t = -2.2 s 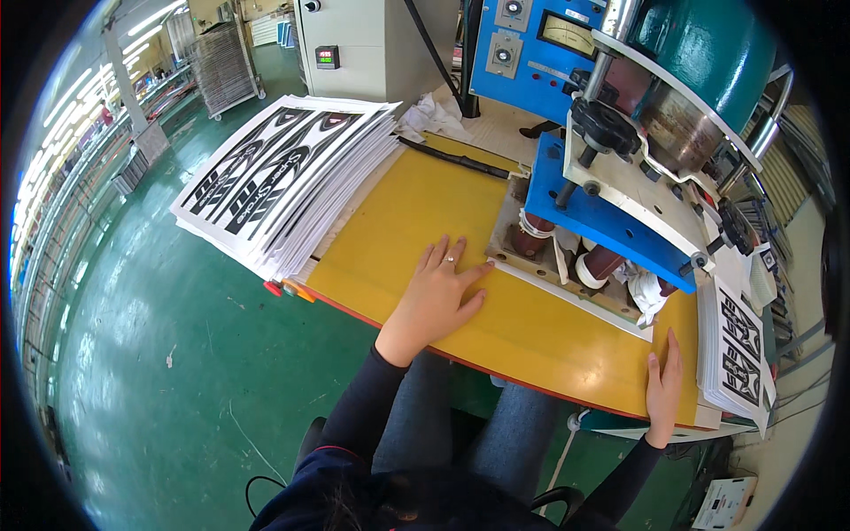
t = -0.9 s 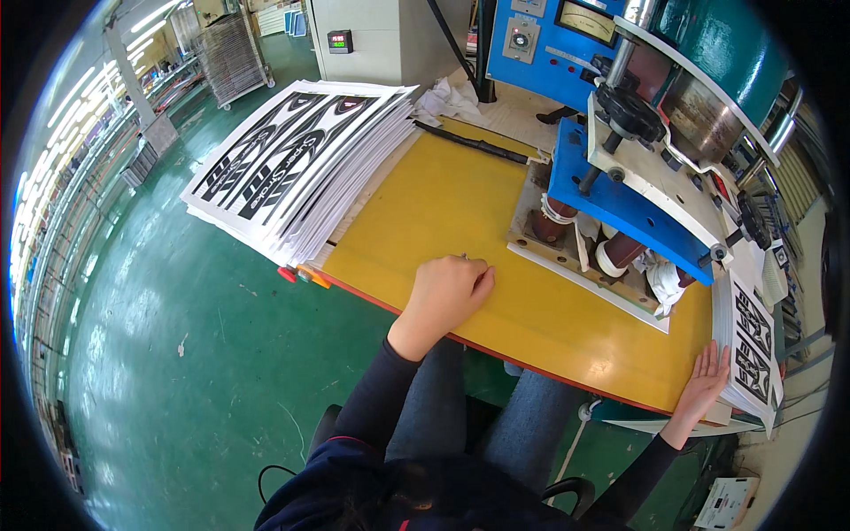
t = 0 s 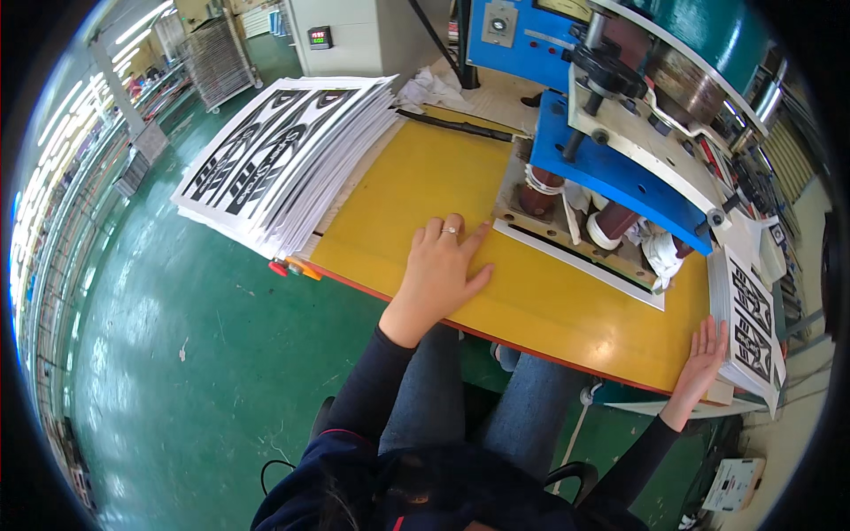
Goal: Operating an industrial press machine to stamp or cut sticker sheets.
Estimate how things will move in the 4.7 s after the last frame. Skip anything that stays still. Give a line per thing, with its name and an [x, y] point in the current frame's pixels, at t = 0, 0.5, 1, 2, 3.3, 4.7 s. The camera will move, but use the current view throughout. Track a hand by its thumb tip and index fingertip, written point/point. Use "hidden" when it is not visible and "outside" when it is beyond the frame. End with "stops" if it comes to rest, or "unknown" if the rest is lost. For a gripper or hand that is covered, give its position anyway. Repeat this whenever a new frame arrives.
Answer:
printed sticker sheet: [576, 263] [578, 267] [560, 273] [254, 16] [292, 125] [292, 125]
printed sticker sheet: [752, 323] [752, 323] [752, 323] [752, 323] [729, 332] [574, 325]
left hand: [489, 263]/[487, 226] [502, 274]/[493, 230] [503, 342]/[508, 312] unknown
right hand: [725, 344]/[723, 321] [725, 347]/[724, 324] [722, 348]/[722, 325] [714, 346]/[722, 327] [692, 380]/[708, 336] [669, 349]/[662, 320]

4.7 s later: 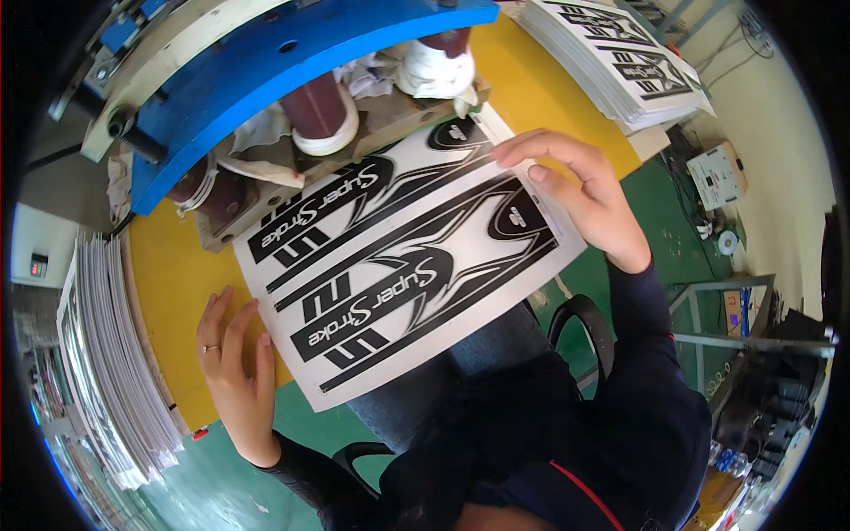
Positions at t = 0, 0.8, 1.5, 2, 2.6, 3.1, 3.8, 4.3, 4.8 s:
printed sticker sheet: [398, 252] [378, 240] [378, 233] [379, 232] [381, 233] [391, 232] [397, 238] stops
left hand: [257, 337]/[255, 311] [248, 308]/[242, 267] [257, 307]/[248, 263] [254, 312]/[247, 266] stops
right hand: [542, 175]/[501, 144] [522, 140]/[502, 105] [526, 139]/[507, 104] [529, 142]/[507, 104] [524, 143]/[502, 104] stops

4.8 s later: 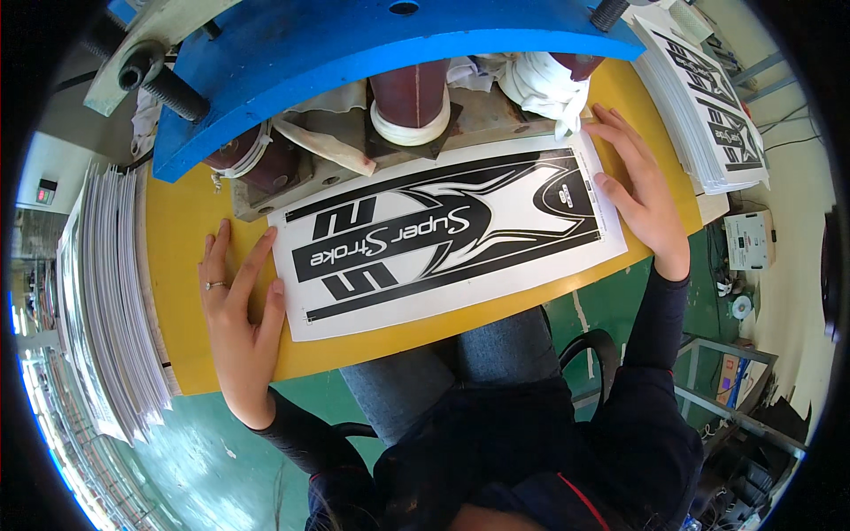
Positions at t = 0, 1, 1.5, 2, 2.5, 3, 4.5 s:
printed sticker sheet: [449, 236] [429, 235] [413, 238] [423, 231] [420, 233] [420, 233] [427, 192]
right hand: [600, 176]/[589, 128] [605, 174]/[593, 126] [610, 165]/[600, 113] [621, 152]/[610, 108] [657, 145]/[636, 107] [653, 145]/[634, 108] [605, 197]/[592, 168]

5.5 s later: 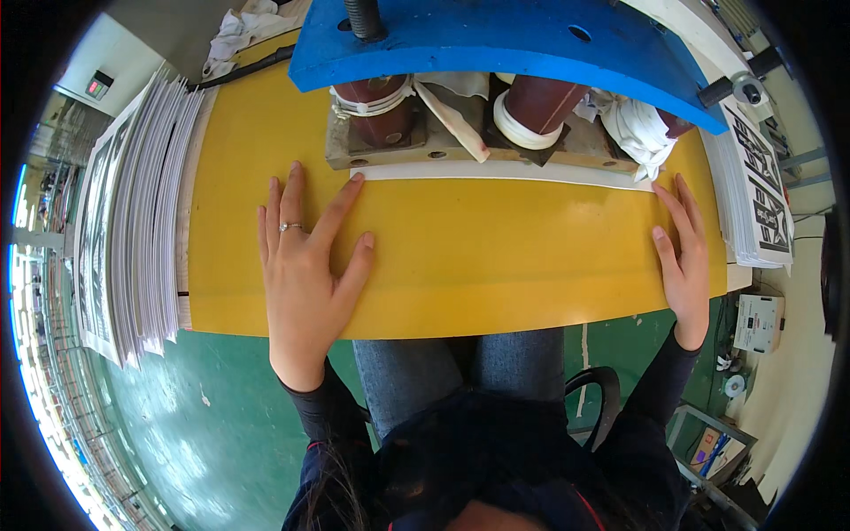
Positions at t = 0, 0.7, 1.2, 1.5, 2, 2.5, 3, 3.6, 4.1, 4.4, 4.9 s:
printed sticker sheet: [505, 171] [501, 171] [514, 170] [525, 173] [524, 174] [525, 174] [521, 173] [519, 173] stops

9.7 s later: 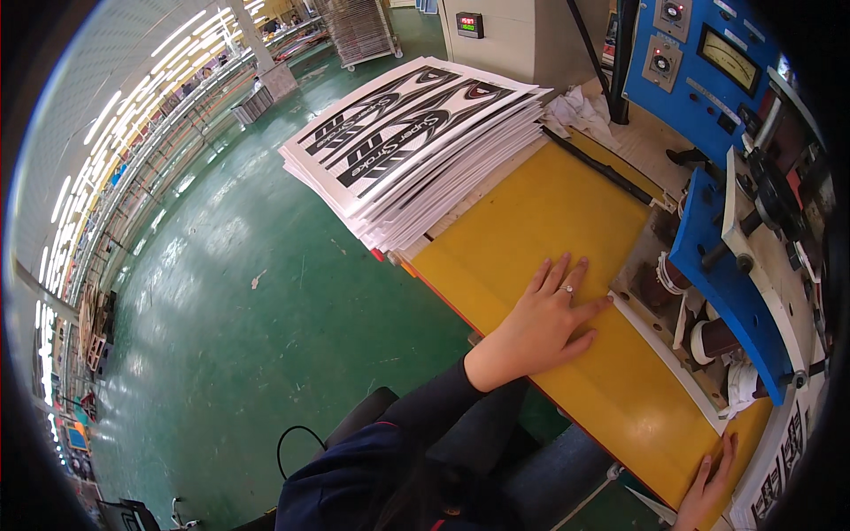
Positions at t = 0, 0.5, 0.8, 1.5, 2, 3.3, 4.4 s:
printed sticker sheet: [664, 361] [663, 358] [664, 355] [615, 372] [535, 357] [393, 128] [451, 122]
left hand: [587, 333]/[608, 297] [586, 332]/[608, 297] [582, 329]/[600, 296] [481, 359]/[489, 346] [427, 298]/[445, 252] [272, 138]/[303, 115] [542, 330]/[566, 316]
right hand: [709, 454]/[731, 432] [711, 456]/[727, 432] [709, 456]/[717, 439] [709, 466]/[707, 457] [710, 470]/[706, 460] unknown

